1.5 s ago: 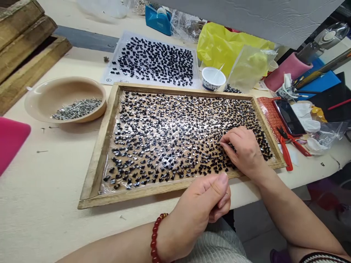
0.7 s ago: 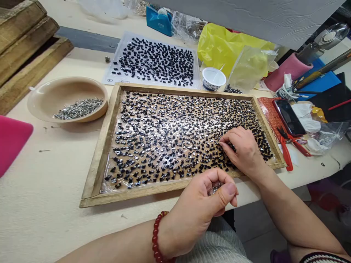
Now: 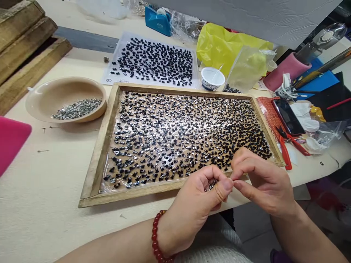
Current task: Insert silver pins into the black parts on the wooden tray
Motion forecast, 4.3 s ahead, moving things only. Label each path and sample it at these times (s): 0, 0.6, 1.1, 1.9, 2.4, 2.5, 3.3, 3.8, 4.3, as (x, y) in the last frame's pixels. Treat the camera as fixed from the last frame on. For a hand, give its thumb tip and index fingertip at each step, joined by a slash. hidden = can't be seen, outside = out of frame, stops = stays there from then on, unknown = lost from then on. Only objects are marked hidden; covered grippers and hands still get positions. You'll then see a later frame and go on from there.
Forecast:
left hand: (238, 180)/(226, 192) (225, 172)/(229, 177) (243, 188)/(234, 192) (236, 177)/(229, 177) (223, 170)/(230, 176) (226, 171)/(235, 185) (227, 174)/(237, 175) (231, 174)/(241, 184) (231, 173)/(228, 181)
right hand: (232, 182)/(233, 182) (225, 138)/(225, 141) (222, 139)/(223, 142) (234, 171)/(237, 172) (223, 134)/(223, 136) (222, 134)/(223, 136) (227, 133)/(228, 135) (226, 134)/(226, 136) (233, 164)/(230, 163)

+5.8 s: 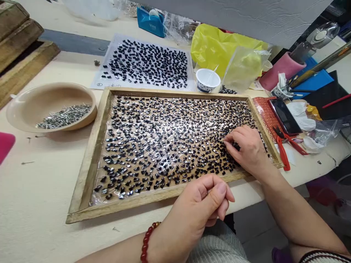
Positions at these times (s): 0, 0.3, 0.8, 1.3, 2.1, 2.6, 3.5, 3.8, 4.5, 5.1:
left hand: (229, 183)/(231, 202) (223, 181)/(234, 193) (226, 180)/(232, 197) (210, 171)/(224, 177) (233, 186)/(227, 197) (233, 185)/(227, 195) (228, 183)/(227, 180) (222, 179)/(226, 181) (225, 183)/(227, 189) (226, 183)/(227, 189)
right hand: (226, 140)/(227, 143) (226, 140)/(227, 142) (231, 171)/(229, 170) (216, 197)/(207, 198) (229, 192)/(231, 194) (233, 192)/(234, 192) (236, 169)/(236, 170) (231, 133)/(230, 135) (222, 133)/(222, 134) (227, 88)/(222, 92)

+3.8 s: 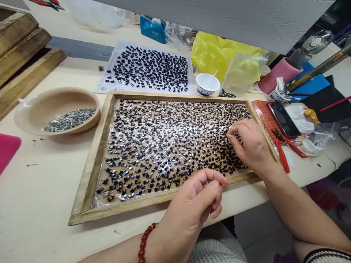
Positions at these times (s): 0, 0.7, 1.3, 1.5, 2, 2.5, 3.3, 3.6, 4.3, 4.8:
clear plastic glue cone: (212, 79) (212, 79) (212, 79) (209, 80) (216, 69) (258, 126) (253, 136) (253, 142) (250, 146) (247, 148)
handful of silver pins: (208, 189) (209, 189) (208, 187) (206, 185) (207, 186) (208, 184) stops
left hand: (222, 181)/(226, 184) (225, 185)/(227, 191) (226, 185)/(227, 191) (223, 181)/(226, 188) (224, 184)/(226, 192) (224, 180)/(227, 188) (222, 181)/(226, 191) (223, 180)/(227, 188) (220, 179)/(223, 187) (220, 180)/(223, 190)
right hand: (231, 136)/(230, 138) (223, 135)/(223, 137) (227, 93)/(222, 96) (208, 77)/(211, 83) (226, 52)/(228, 68) (257, 127)/(240, 132) (234, 137)/(230, 133) (232, 139)/(228, 135) (227, 142)/(231, 140) (225, 143)/(227, 141)

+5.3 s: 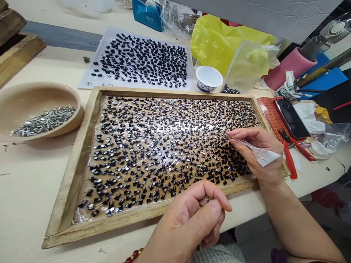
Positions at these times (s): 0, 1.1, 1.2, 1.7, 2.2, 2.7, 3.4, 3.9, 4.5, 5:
clear plastic glue cone: (261, 154) (273, 154) (264, 156) (245, 158) (243, 158) (252, 143) (236, 235) (236, 239) (237, 235) (231, 228)
left hand: (223, 199)/(227, 211) (223, 198)/(226, 207) (223, 198)/(225, 209) (226, 203)/(227, 213) (226, 202)/(228, 214) (209, 180)/(221, 193) (237, 196)/(226, 198) (231, 189)/(226, 206) (231, 191)/(222, 205) (225, 183)/(216, 196)
right hand: (233, 141)/(237, 137) (236, 141)/(241, 139) (231, 144)/(235, 142) (223, 144)/(226, 145) (223, 143)/(226, 145) (236, 164)/(235, 158) outside/(227, 244) (222, 196)/(221, 220) (225, 208)/(210, 225) (221, 201)/(211, 224)

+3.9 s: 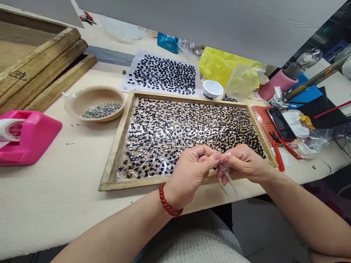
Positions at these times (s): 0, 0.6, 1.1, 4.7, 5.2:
clear plastic glue cone: (225, 169) (226, 169) (223, 166) (241, 139) (241, 139)
left hand: (225, 153)/(221, 162) (225, 153)/(219, 163) (221, 148)/(215, 159) unknown
right hand: (219, 158)/(218, 179) (221, 167)/(211, 184) (219, 162)/(211, 184) (224, 137)/(225, 137) (224, 137)/(225, 138)

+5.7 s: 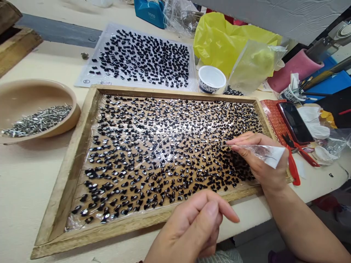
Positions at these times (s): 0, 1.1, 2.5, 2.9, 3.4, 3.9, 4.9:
clear plastic glue cone: (265, 153) (258, 157) (261, 157) (269, 153) (287, 141) (262, 162) (259, 164)
left hand: (220, 197)/(236, 217) (223, 197)/(224, 238) unknown
right hand: (235, 147)/(238, 147) (232, 151)/(235, 152) (236, 151)/(239, 151) (241, 147)/(245, 146) (252, 140)/(257, 138) (235, 157)/(238, 155) (234, 157)/(237, 156)

